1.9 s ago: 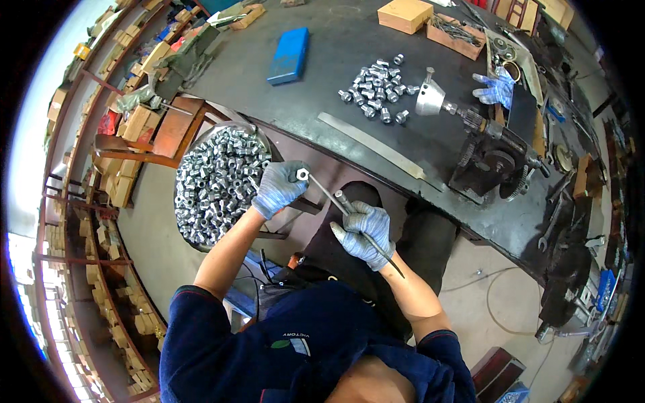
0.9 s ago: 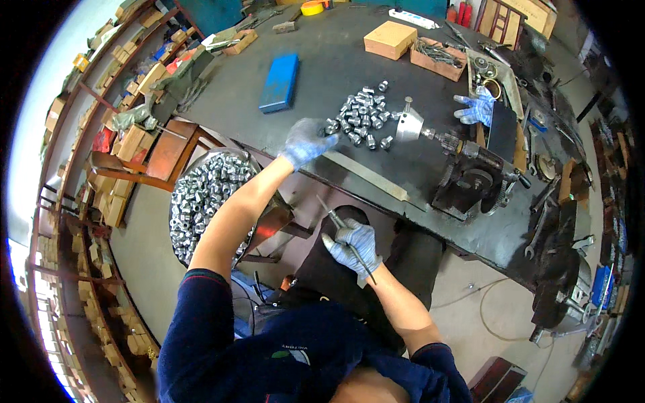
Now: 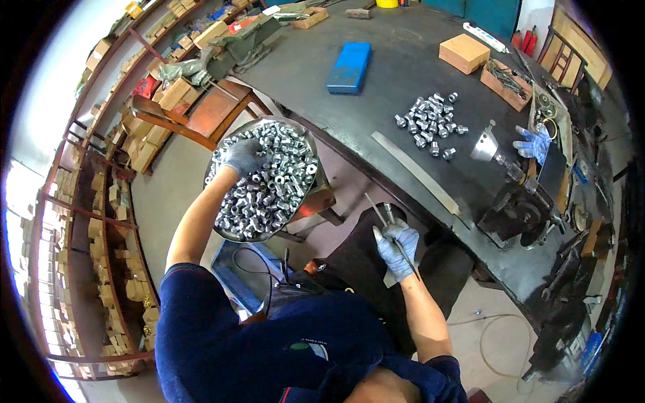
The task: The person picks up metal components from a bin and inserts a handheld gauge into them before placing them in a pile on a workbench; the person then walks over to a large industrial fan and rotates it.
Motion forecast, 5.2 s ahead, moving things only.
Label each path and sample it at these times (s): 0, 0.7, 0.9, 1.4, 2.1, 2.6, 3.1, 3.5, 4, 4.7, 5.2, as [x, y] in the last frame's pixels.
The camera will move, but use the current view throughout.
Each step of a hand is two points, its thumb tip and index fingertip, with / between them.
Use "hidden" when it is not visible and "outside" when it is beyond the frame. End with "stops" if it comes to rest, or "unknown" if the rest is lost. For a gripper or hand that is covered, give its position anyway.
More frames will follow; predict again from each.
thin round metal file: [393, 237] [391, 237] [379, 242] [377, 254] [387, 237] [394, 244] [387, 248] [391, 242] [391, 237] stops
short steel plug gauge: [390, 215] [387, 215] [372, 219] [363, 224] [382, 216] [387, 217] [379, 231] [383, 218] [387, 215] stops
silver metal hex fitting: hidden [266, 139] [316, 186] [349, 212] [340, 186] [342, 199] [345, 183] [374, 151] hidden hidden hidden
left hand: [266, 157]/[257, 151] [272, 149]/[272, 143] [312, 174]/[320, 178] [350, 196]/[352, 212] [350, 196]/[351, 191] [343, 200]/[345, 194] [349, 191]/[351, 182] [384, 161]/[378, 150] [434, 106]/[433, 97] [256, 152]/[255, 142] [273, 149]/[261, 148]
right hand: [373, 232]/[383, 237] [370, 233]/[381, 238] [359, 240]/[373, 244] [351, 247]/[369, 251] [366, 238]/[377, 243] [368, 239]/[379, 245] [364, 245]/[381, 251] [368, 237]/[378, 240] [374, 229]/[383, 234] stops

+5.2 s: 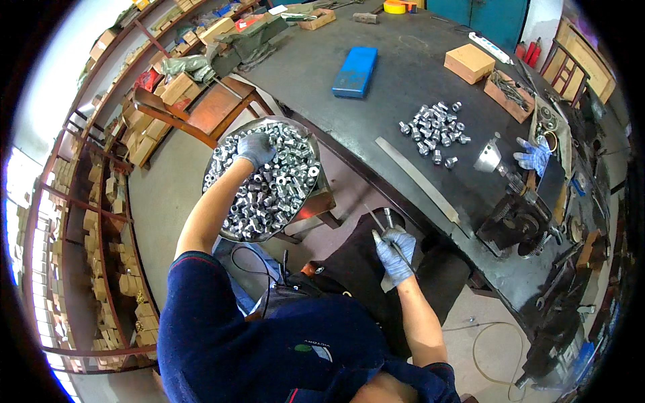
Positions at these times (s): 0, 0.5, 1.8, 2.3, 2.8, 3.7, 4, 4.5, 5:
thin round metal file: [390, 240] [390, 241] [382, 252] [392, 245] [389, 254] [394, 242] [394, 241] [396, 240] [383, 245]
short steel plug gauge: [389, 219] [388, 219] [372, 224] [391, 221] [378, 218] [394, 220] [393, 219] [395, 218] [377, 222]
silver metal hex fitting: hidden [262, 137] [363, 211] [347, 192] [364, 203] hidden hidden hidden hidden
left hand: [275, 148]/[264, 147] [276, 140]/[275, 138] [371, 215]/[368, 215] [348, 195]/[350, 190] [366, 208]/[369, 197] [402, 118]/[399, 109] [280, 140]/[281, 133] [281, 157]/[283, 149] [319, 175]/[324, 165]
right hand: [375, 235]/[382, 241] [373, 236]/[381, 243] [359, 240]/[371, 246] [373, 243]/[384, 250] [363, 238]/[376, 244] [373, 236]/[387, 246] [374, 237]/[385, 243] [377, 234]/[384, 239] [362, 242]/[374, 248]

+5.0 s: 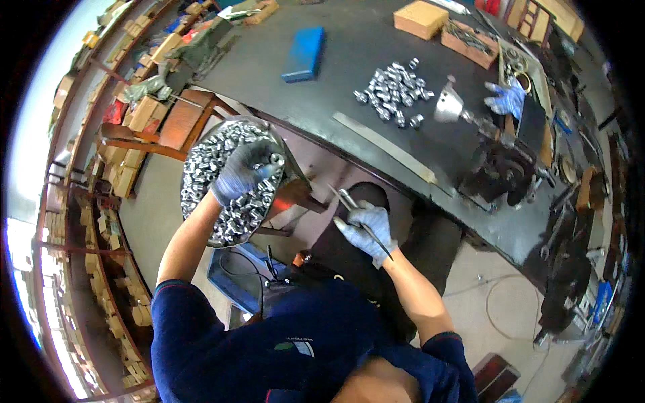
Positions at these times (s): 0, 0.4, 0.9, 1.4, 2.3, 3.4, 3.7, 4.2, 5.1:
thin round metal file: [361, 222] [362, 232] [358, 239] [367, 221] [372, 218] [368, 218] [361, 223] [363, 239] [367, 223]
short steel plug gauge: [349, 199] [341, 202] [341, 206] [359, 197] [366, 195] [361, 195] [350, 201] [341, 206] [360, 200]
silver metal hex fitting: [276, 160] [323, 193] [326, 197] [310, 177] [380, 106] hidden hidden hidden hidden
silver metal hex fitting: hidden hidden hidden hidden hidden hidden [246, 150] [318, 194] [305, 179]
left hand: [278, 165]/[281, 154] [319, 200]/[325, 187] [332, 195]/[331, 196] [311, 177]/[313, 172] [381, 113]/[374, 106] [256, 156]/[244, 155] [259, 156]/[257, 154] [310, 182]/[321, 196] [308, 184]/[309, 176]
right hand: [337, 223]/[352, 227] [332, 229]/[350, 231] [332, 229]/[349, 231] [344, 222]/[358, 226] [348, 214]/[361, 220] [347, 217]/[358, 221] [339, 225]/[354, 229] [331, 233]/[351, 236] [343, 230]/[361, 233]

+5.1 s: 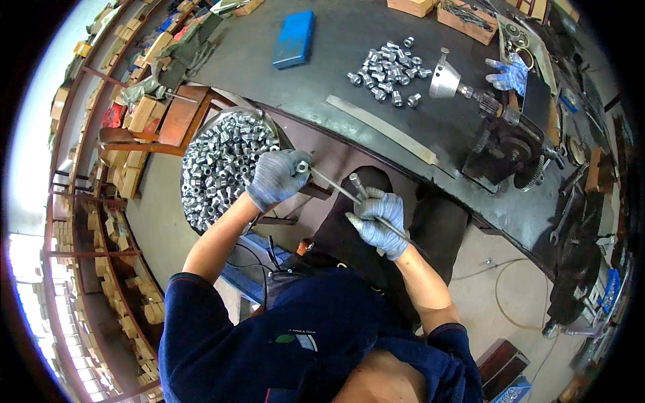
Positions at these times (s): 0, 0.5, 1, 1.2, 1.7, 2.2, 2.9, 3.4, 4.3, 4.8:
thin round metal file: [368, 210] [359, 223] [363, 208] [364, 206] [368, 207] [367, 207] [355, 213] [354, 219] [370, 206] [363, 219]
short steel plug gauge: [360, 186] [333, 189] [354, 190] [355, 189] [359, 185] [356, 185] [341, 192] [335, 192] [366, 182] [341, 181]
silver metal hex fitting: [302, 166] [319, 179] [313, 128] [365, 90] hidden hidden hidden hidden hidden hidden
silver metal hex fitting: hidden hidden hidden hidden hidden hidden [301, 165] [321, 187] [307, 161] [330, 174]
left hand: [307, 171]/[306, 163] [323, 182]/[324, 176] [322, 133]/[315, 125] [368, 98]/[359, 90] [345, 74]/[342, 62] [255, 160]/[254, 148] [302, 173]/[306, 163] [324, 193]/[330, 182] [307, 164]/[311, 156] [337, 182]/[341, 172]
right hand: [343, 218]/[361, 220] [325, 216]/[339, 216] [338, 211]/[355, 213] [339, 211]/[353, 212] [344, 209]/[362, 214] [345, 209]/[361, 213] [332, 217]/[353, 220] [329, 218]/[347, 220] [349, 210]/[363, 215] [331, 205]/[350, 211]

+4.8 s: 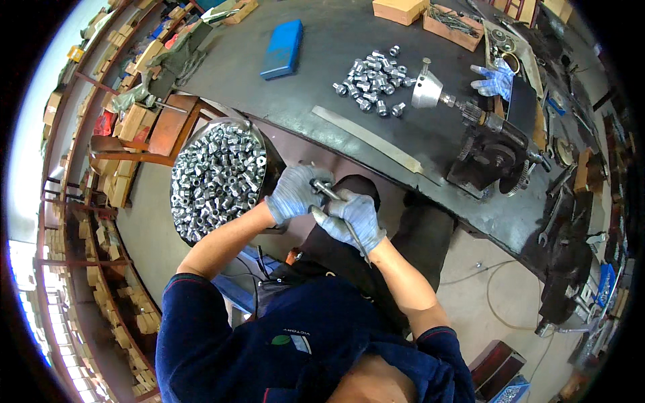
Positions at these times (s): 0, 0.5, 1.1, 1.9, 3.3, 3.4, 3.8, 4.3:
thin round metal file: [350, 228] [354, 217] [363, 209] [357, 212] [348, 231] [345, 232] [344, 229] [347, 220]
short steel plug gauge: [328, 191] [343, 194] [356, 186] [349, 188] [325, 200] [323, 202] [324, 200] [338, 199]
silver metal hex fitting: [316, 184] [317, 122] hidden hidden hidden hidden hidden hidden
silver metal hex fitting: hidden hidden hidden hidden [306, 188] [306, 192] [311, 191] [292, 178]
left hand: [324, 192]/[327, 182] [331, 130]/[326, 121] [319, 61]/[318, 70] [241, 152]/[244, 142] [300, 178]/[309, 189] [308, 185]/[311, 189] [315, 198]/[319, 189] [294, 181]/[297, 173]
right hand: [318, 215]/[336, 221] [330, 215]/[340, 217] [338, 206]/[353, 212] [336, 211]/[346, 215] [317, 227]/[336, 228] [316, 228]/[335, 229] [318, 227]/[335, 228] [325, 229]/[340, 230]

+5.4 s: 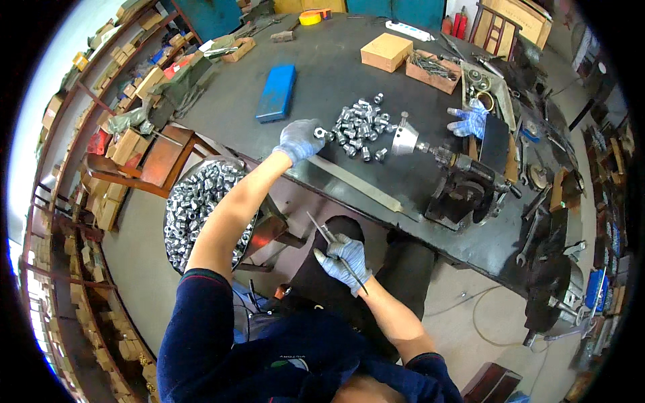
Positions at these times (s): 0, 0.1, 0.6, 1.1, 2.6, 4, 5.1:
short steel plug gauge: [329, 235] [329, 232] [334, 229] [332, 230] [313, 239] [308, 237] [324, 236]
silver metal hex fitting: hidden hidden hidden hidden [298, 228] [295, 229] [334, 147]
left hand: [321, 138]/[318, 131] [318, 127]/[320, 119] [294, 130]/[297, 119] [228, 181]/[234, 171] [295, 220]/[300, 230] [299, 235]/[301, 230] [333, 153]/[336, 141]
right hand: [317, 254]/[329, 258] [318, 252]/[329, 256] [321, 251]/[333, 255] [322, 253]/[330, 255] [307, 263]/[323, 264] [302, 257]/[311, 258] [313, 258]/[324, 261]

